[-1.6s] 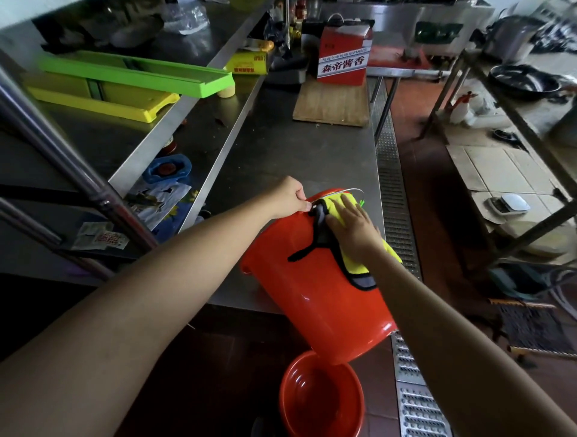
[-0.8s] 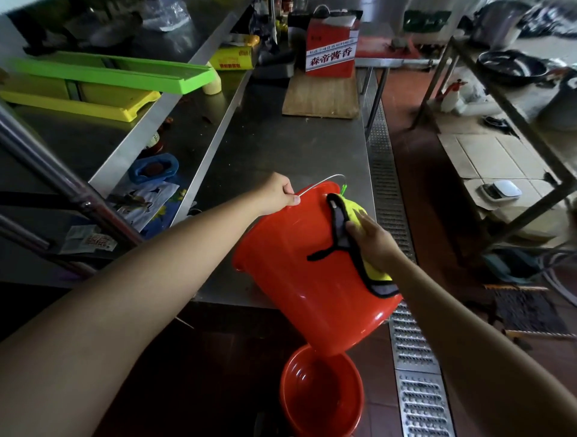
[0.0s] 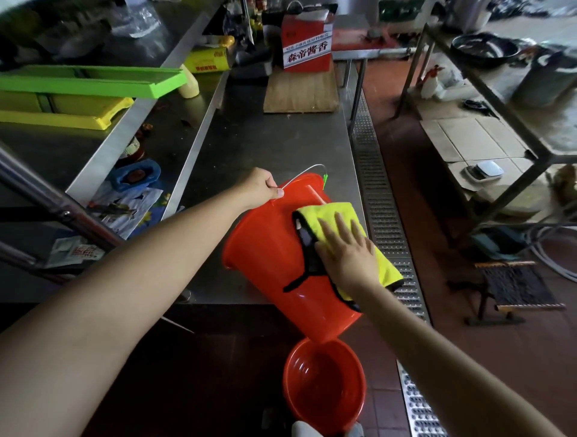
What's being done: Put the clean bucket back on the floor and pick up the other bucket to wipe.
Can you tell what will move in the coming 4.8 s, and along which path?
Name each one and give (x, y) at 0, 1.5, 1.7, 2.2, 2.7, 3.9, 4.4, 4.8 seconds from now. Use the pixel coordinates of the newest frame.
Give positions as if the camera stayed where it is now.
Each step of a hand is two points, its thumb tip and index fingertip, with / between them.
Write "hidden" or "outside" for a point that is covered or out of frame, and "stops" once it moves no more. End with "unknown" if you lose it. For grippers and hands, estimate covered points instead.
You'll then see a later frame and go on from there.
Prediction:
yellow cloth with black trim: (345, 250) (339, 301) (301, 265) (347, 297) (304, 231) (356, 278) (324, 231) (333, 239)
left hand: (284, 192)/(273, 194) (287, 191)/(276, 194) (287, 191)/(275, 194) (282, 190)/(274, 193) (281, 191)/(274, 194) (269, 198)/(264, 201) stops
right hand: (319, 246)/(323, 221) (313, 322)/(305, 292) (273, 278)/(265, 249) (324, 314)/(321, 285) (273, 234)/(272, 209) (336, 284)/(334, 256) (298, 220)/(297, 200) (309, 239)/(306, 216)

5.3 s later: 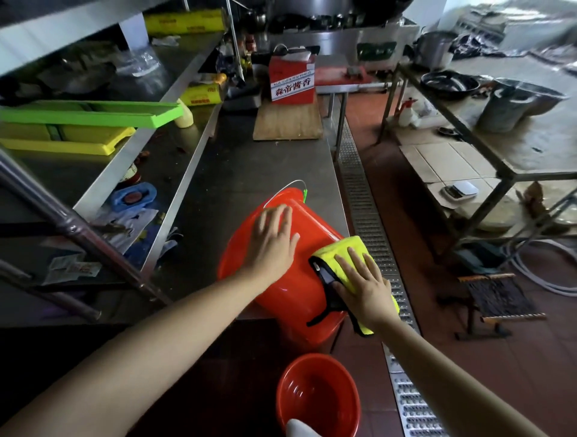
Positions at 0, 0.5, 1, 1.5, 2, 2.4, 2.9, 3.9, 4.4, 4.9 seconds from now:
red bucket with wire handle: (288, 266) (292, 256) (300, 249) (308, 238) (282, 238) (271, 273) (264, 267) (265, 258) (270, 254) (272, 253)
yellow cloth with black trim: (352, 279) (379, 288) (397, 305) (374, 249) (339, 217) (299, 234) (267, 226) (313, 215) (323, 216) (326, 219)
left hand: (296, 233)/(284, 208) (359, 319)/(335, 277) (339, 306)/(347, 258) (334, 231)/(330, 185) (279, 186)/(272, 165) (246, 228)/(239, 210) (250, 290)/(238, 257) (263, 285)/(255, 256) (270, 279)/(265, 250) (265, 283)/(261, 249)
right hand: (335, 284)/(340, 256) (370, 278)/(374, 257) (388, 298)/(392, 273) (363, 253)/(368, 228) (319, 215)/(319, 190) (278, 238)/(280, 217) (229, 227)/(239, 212) (295, 210)/(295, 207) (310, 215)/(308, 208) (315, 219)/(310, 213)

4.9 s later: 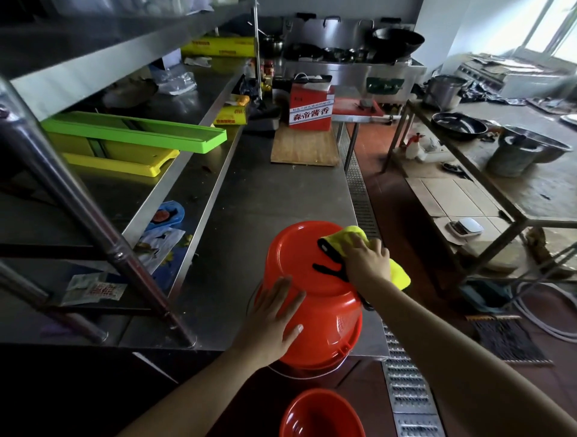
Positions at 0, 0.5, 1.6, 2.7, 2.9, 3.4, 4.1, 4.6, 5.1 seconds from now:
red bucket with wire handle: (312, 293) (313, 292) (315, 296) (316, 292) (316, 293) (317, 294) (322, 291) (324, 295) (317, 300)
yellow cloth with black trim: (362, 259) (363, 271) (326, 274) (358, 251) (369, 273) (324, 277) (356, 245) (375, 292) (329, 298)
left hand: (303, 325)/(300, 288) (285, 318)/(297, 287) (278, 317)/(287, 279) (276, 318)/(285, 280) (279, 317)/(285, 277) (278, 314)/(285, 278) (280, 317)/(284, 278) (285, 313)/(289, 272) (270, 303)/(259, 274)
right hand: (352, 258)/(345, 251) (347, 269)/(342, 259) (299, 280)/(291, 264) (333, 243)/(326, 239) (341, 265)/(337, 259) (299, 274)/(288, 266) (337, 229)/(331, 223) (372, 277)/(365, 263) (316, 313)/(299, 298)

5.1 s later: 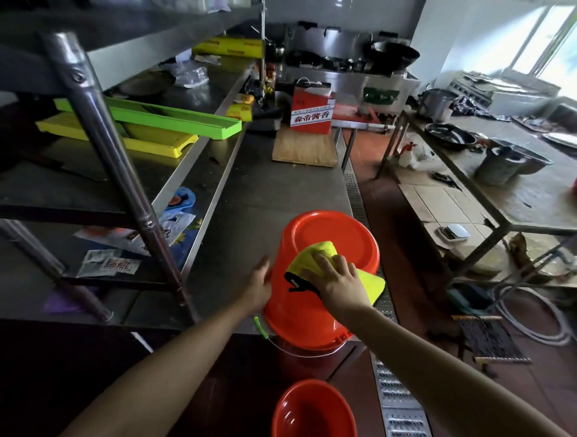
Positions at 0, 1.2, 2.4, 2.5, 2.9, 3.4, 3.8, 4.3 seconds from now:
yellow cloth with black trim: (332, 274) (303, 232) (230, 332) (233, 338) (239, 327) (239, 331) (227, 330) (226, 301)
left hand: (278, 277)/(267, 252) (279, 226)/(283, 241) (224, 298)/(218, 283) (231, 307)/(225, 290) (230, 307)/(232, 294) (227, 309)/(227, 299) (211, 307)/(217, 301) (214, 294)/(221, 283)
right hand: (320, 287)/(304, 273) (292, 228)/(293, 208) (234, 297)/(226, 279) (239, 296)/(232, 284) (248, 306)/(239, 299) (233, 306)/(232, 287) (240, 305)/(233, 301) (244, 270)/(239, 266)

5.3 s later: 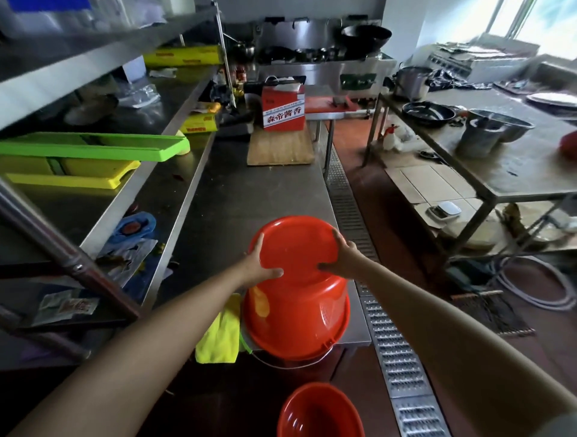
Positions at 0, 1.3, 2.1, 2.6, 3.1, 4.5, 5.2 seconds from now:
red bucket with wire handle: (297, 284) (312, 301) (308, 343) (292, 388) outside outside outside
left hand: (286, 274)/(259, 234) (303, 326)/(280, 289) (318, 325)/(300, 275) outside/(262, 436) outside outside outside
right hand: (318, 271)/(334, 228) (316, 331)/(331, 279) (367, 289)/(371, 291) (340, 341)/(350, 347) outside outside outside

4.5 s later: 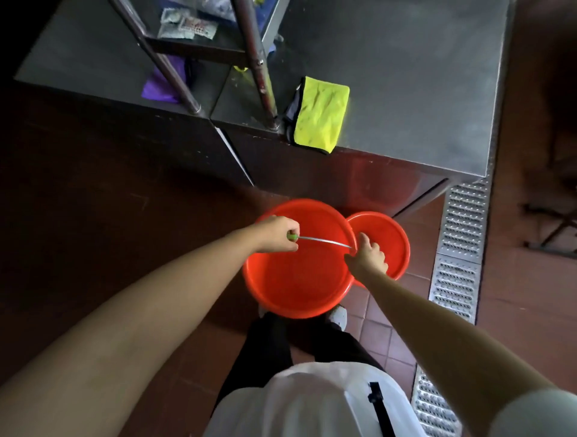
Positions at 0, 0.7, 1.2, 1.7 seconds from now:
red bucket with wire handle: (300, 259) (279, 211) (296, 216) (298, 218)
left hand: (295, 247)/(291, 242) (257, 208)/(262, 205) (280, 211)/(284, 209) (284, 214)/(288, 210)
right hand: (346, 256)/(357, 236) (297, 221)/(292, 217) (316, 223)/(311, 218) (317, 229)/(314, 221)

